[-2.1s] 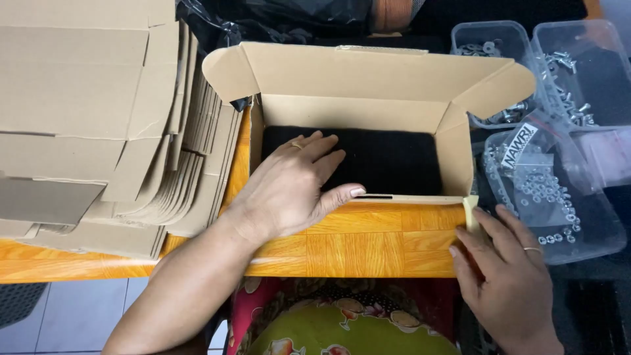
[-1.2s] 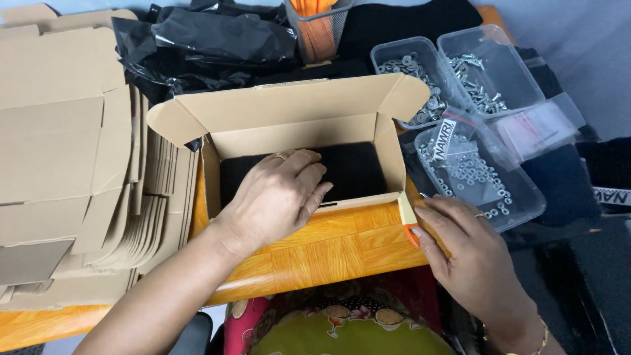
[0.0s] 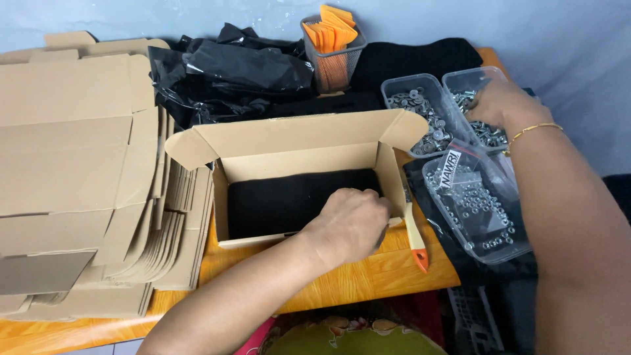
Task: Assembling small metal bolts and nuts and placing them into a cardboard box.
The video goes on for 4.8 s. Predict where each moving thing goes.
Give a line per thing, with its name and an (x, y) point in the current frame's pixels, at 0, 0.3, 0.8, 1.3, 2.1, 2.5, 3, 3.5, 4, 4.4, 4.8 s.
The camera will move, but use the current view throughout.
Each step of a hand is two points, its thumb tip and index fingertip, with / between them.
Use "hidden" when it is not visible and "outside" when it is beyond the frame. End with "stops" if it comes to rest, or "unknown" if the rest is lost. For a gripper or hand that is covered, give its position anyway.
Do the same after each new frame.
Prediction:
small silver bolt: hidden hidden hidden (480, 94) (378, 159) (386, 154) (376, 148) (375, 147) (375, 148) (376, 150) (379, 154)
flat metal washer: hidden hidden hidden hidden hidden hidden hidden hidden hidden (438, 122) (461, 112)
left hand: (372, 233)/(372, 228) (397, 239)/(377, 216) (394, 211)/(375, 204) (392, 195)/(379, 196) (372, 143)/(385, 146) (382, 160)/(384, 156) (372, 154)/(372, 147) (372, 152)/(373, 145) (372, 152)/(373, 146) (372, 155)/(373, 149) (376, 160)/(377, 155)
right hand: (465, 114)/(468, 107) (467, 119)/(467, 119) (477, 120)/(489, 125) (480, 90)/(489, 86) (383, 164)/(377, 155) (393, 169)/(380, 149) (451, 146)/(452, 162) (425, 147)/(437, 136) (430, 140)/(440, 136) (443, 126)/(440, 123) (464, 110)/(464, 116)

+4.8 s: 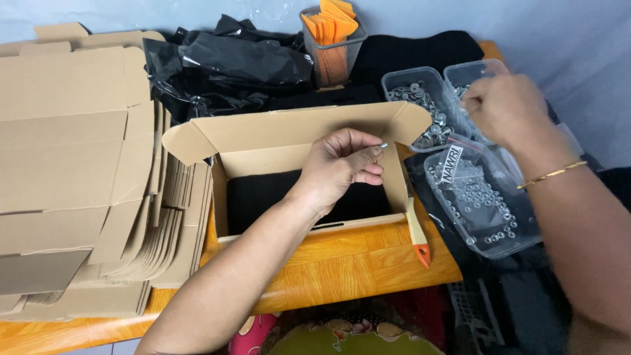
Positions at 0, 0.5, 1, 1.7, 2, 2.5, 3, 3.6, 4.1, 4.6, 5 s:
small silver bolt: (383, 146) (384, 145) (387, 146) (409, 175) (399, 167) (404, 174) (402, 175) (402, 182) (400, 175) (392, 163) (391, 161)
flat metal washer: (463, 104) (454, 112) (486, 99) (414, 175) (402, 167) (409, 172) (405, 175) (404, 183) (400, 175) (391, 164) (390, 161)
left hand: (380, 152)/(380, 147) (380, 150)/(380, 144) (382, 152)/(385, 143) (403, 179)/(410, 168) (393, 170)/(399, 162) (399, 178)/(404, 167) (400, 179)/(404, 169) (400, 184)/(405, 166) (396, 172)/(402, 168) (387, 160)/(392, 156) (385, 157)/(390, 152)
right hand: (466, 102)/(466, 108) (466, 104)/(456, 110) (492, 100)/(488, 100) (417, 177)/(416, 164) (411, 166)/(404, 155) (417, 170)/(412, 162) (412, 180)/(412, 168) (407, 183)/(408, 179) (451, 205)/(456, 191) (489, 231)/(485, 218) (474, 230)/(465, 223)

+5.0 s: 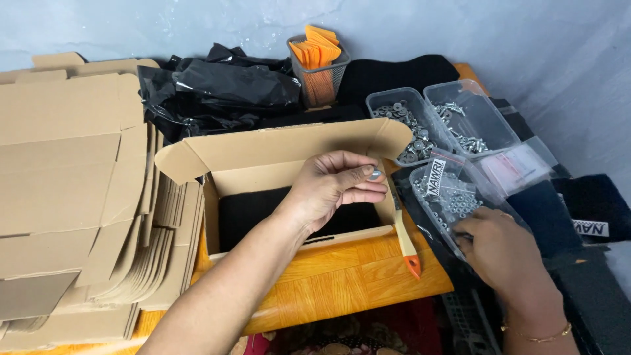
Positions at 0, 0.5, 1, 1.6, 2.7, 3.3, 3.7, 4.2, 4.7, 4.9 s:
small silver bolt: (376, 175) (375, 171) (375, 170) (377, 173) (303, 151) (312, 165) (315, 168) (313, 170) stops
flat metal washer: (375, 175) (373, 172) (373, 171) (375, 174) (302, 151) (308, 161) (312, 168) stops
small silver nut: hidden hidden (467, 232) (477, 203) (302, 152) (311, 164) (316, 167) (313, 170) stops
left hand: (370, 171)/(375, 167) (370, 169)/(375, 165) (369, 168)/(374, 163) (373, 170)/(377, 167) (301, 147)/(304, 143) (310, 161)/(315, 160) (311, 161)/(314, 162) (307, 162)/(312, 162) stops
right hand: (462, 241)/(453, 234) (465, 230)/(470, 219) (466, 234)/(465, 235) (477, 211)/(478, 194) (303, 149)/(298, 144) (305, 165)/(310, 159) (310, 169)/(310, 159) (301, 178)/(307, 161) (309, 170)/(312, 174) (308, 173)/(306, 155)

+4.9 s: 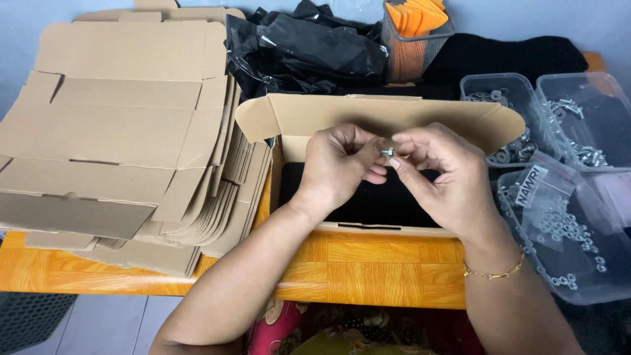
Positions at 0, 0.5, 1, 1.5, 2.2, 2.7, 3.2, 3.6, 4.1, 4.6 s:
right hand: (389, 155)/(392, 135) (383, 159)/(386, 145) (391, 151)/(393, 159) (391, 148)/(393, 149) (388, 152)/(390, 153) (387, 157)/(394, 146) stops

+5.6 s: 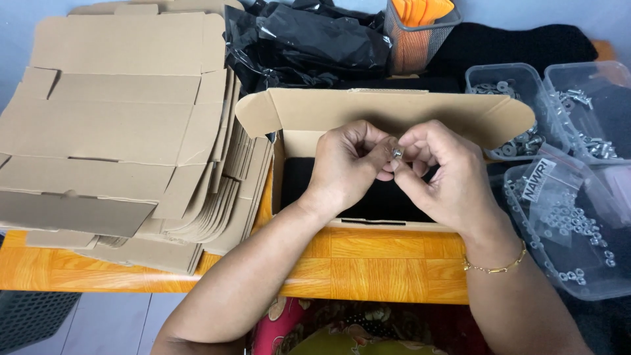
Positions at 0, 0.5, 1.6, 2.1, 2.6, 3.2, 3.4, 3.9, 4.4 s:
right hand: (390, 159)/(400, 144) (386, 158)/(398, 149) (393, 151)/(399, 142) (398, 144)/(402, 151) (396, 153)/(403, 149) (397, 148)/(405, 158) (396, 151)/(404, 143) (398, 150)/(405, 153) (397, 147)/(403, 151)

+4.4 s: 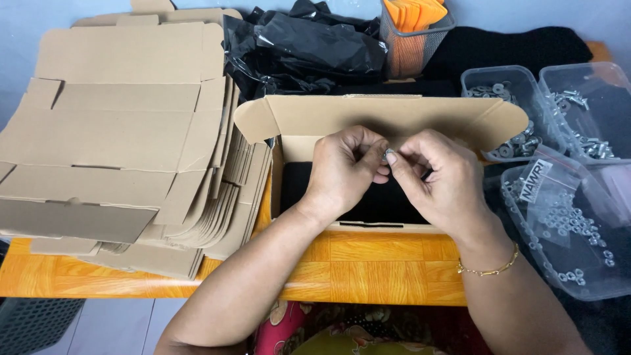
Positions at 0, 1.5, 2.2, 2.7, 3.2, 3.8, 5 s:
left hand: (382, 144)/(389, 149) (380, 148)/(384, 138) stops

